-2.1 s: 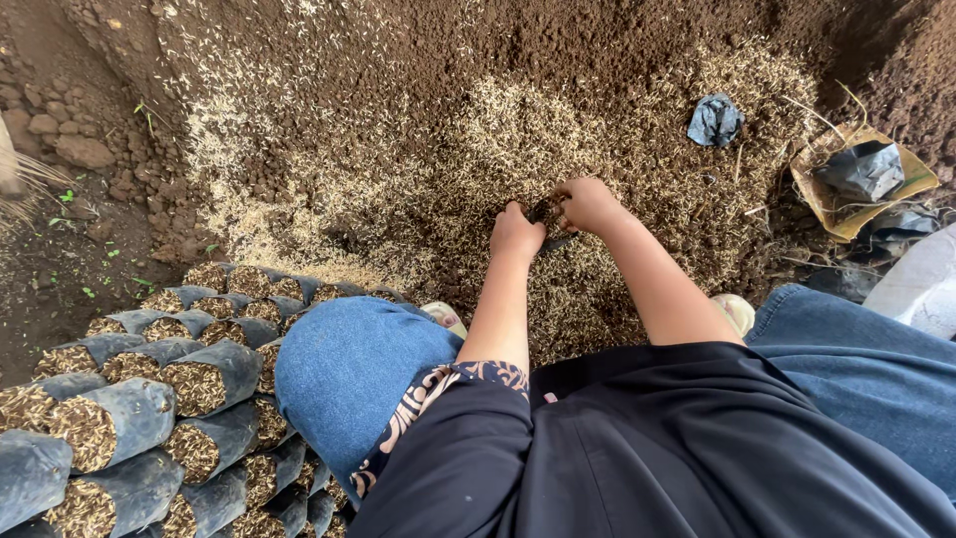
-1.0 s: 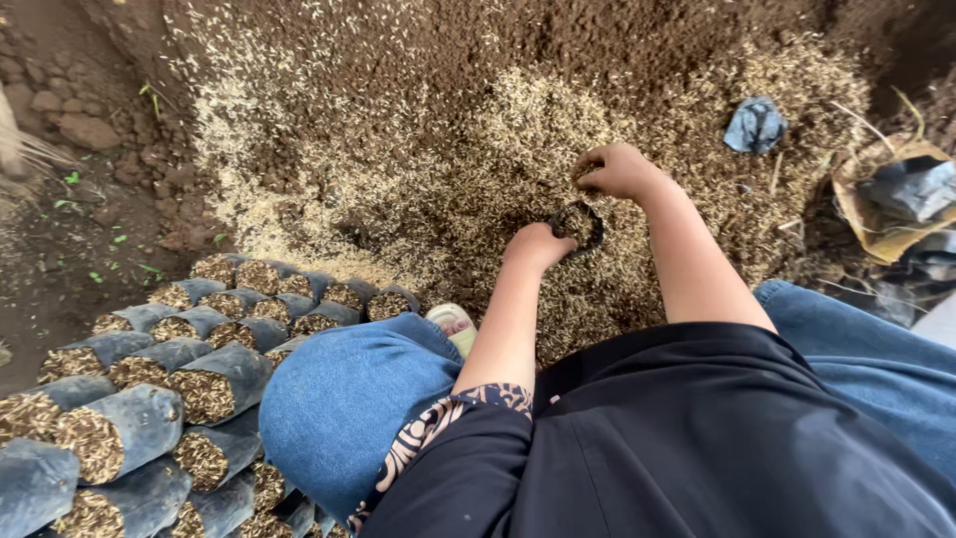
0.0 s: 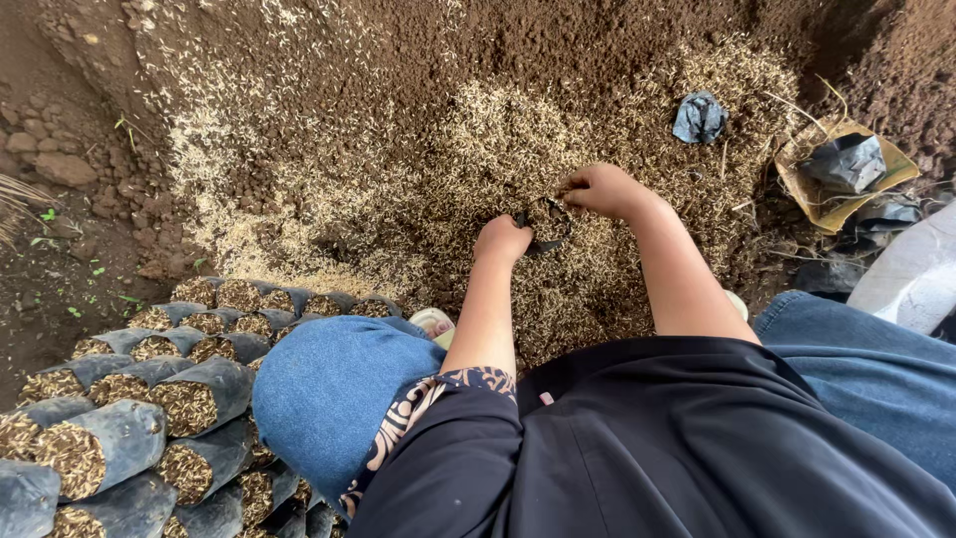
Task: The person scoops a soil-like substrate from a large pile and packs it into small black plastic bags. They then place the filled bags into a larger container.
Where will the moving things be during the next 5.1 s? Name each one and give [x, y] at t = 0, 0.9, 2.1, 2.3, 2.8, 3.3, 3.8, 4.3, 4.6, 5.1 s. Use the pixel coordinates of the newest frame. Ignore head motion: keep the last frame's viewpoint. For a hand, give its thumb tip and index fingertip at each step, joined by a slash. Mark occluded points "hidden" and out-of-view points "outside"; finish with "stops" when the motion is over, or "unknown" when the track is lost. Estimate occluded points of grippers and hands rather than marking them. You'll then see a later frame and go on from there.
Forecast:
left hand: [526, 233]/[518, 237] [525, 228]/[520, 234] [526, 234]/[516, 257] [524, 244]/[522, 260] [530, 248]/[528, 263] [524, 247]/[522, 256] [529, 250]/[523, 266] stops
right hand: [567, 200]/[563, 202] [542, 232]/[537, 233] [575, 210]/[571, 210] [580, 235]/[558, 199] [558, 215]/[550, 204] [538, 236]/[532, 235] [581, 258]/[568, 235] [548, 220]/[533, 208] [538, 234]/[534, 228] [571, 250]/[565, 219]

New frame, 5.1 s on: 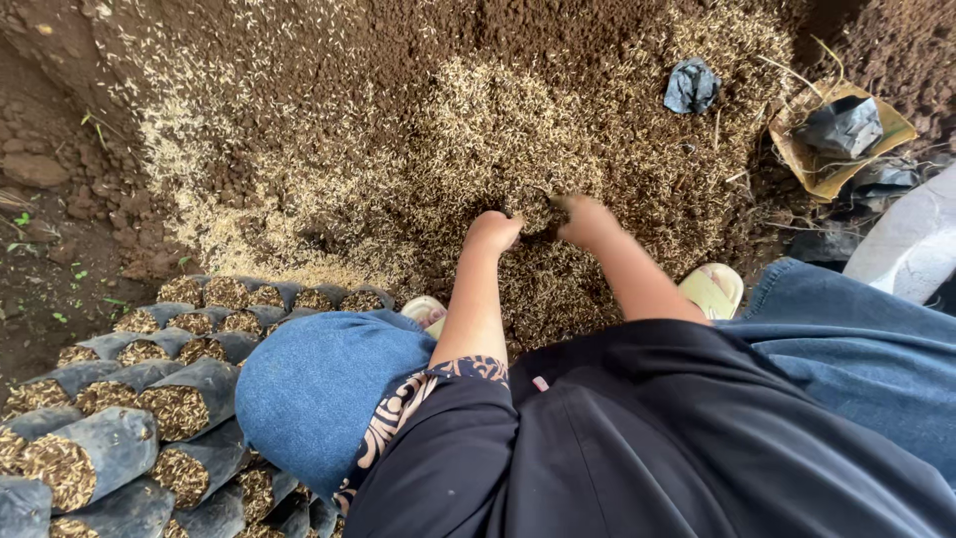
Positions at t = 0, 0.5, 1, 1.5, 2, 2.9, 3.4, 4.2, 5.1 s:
small black plastic planting bag: [533, 217] [532, 214] [517, 216] [534, 215] [525, 211] [513, 208] [513, 208] [516, 219] [521, 218]
left hand: [519, 224]/[511, 247] [519, 227]/[515, 245] [515, 233]/[515, 241] [528, 223]/[530, 250] [521, 220]/[509, 235] [475, 215]/[464, 178] [513, 196]/[515, 184] [513, 214]/[504, 227] [524, 207]/[500, 202]
right hand: [564, 229]/[557, 197] [549, 203]/[543, 194] [521, 217]/[516, 201] [564, 215]/[549, 186] [532, 197]/[529, 189] [520, 191]/[511, 171] [544, 184]/[538, 184] [549, 209]/[517, 189] [529, 208]/[545, 191]

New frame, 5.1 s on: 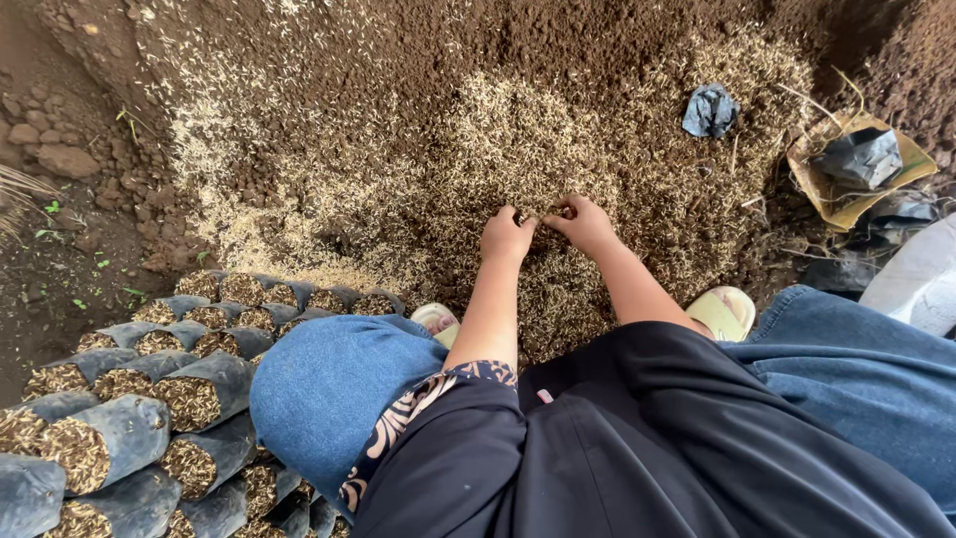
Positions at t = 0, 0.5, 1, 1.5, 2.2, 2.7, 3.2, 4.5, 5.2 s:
small black plastic planting bag: [536, 232] [542, 227] [542, 229] [542, 227] [542, 232] [543, 228] [544, 225] [218, 458] [334, 489]
left hand: [538, 221]/[515, 215] [538, 217]/[518, 221] [537, 241]/[523, 252] [541, 245]/[534, 258] [530, 216]/[515, 235] [521, 229]/[516, 237] [530, 230]/[523, 245] [263, 362]/[270, 372] [364, 451]/[374, 455]
right hand: [544, 222]/[560, 206] [545, 215]/[557, 214] [556, 234]/[568, 223] [558, 233]/[565, 231] [538, 209]/[568, 210] [559, 222]/[566, 224] [561, 224]/[571, 227] [296, 308]/[313, 289] [334, 436]/[346, 409]

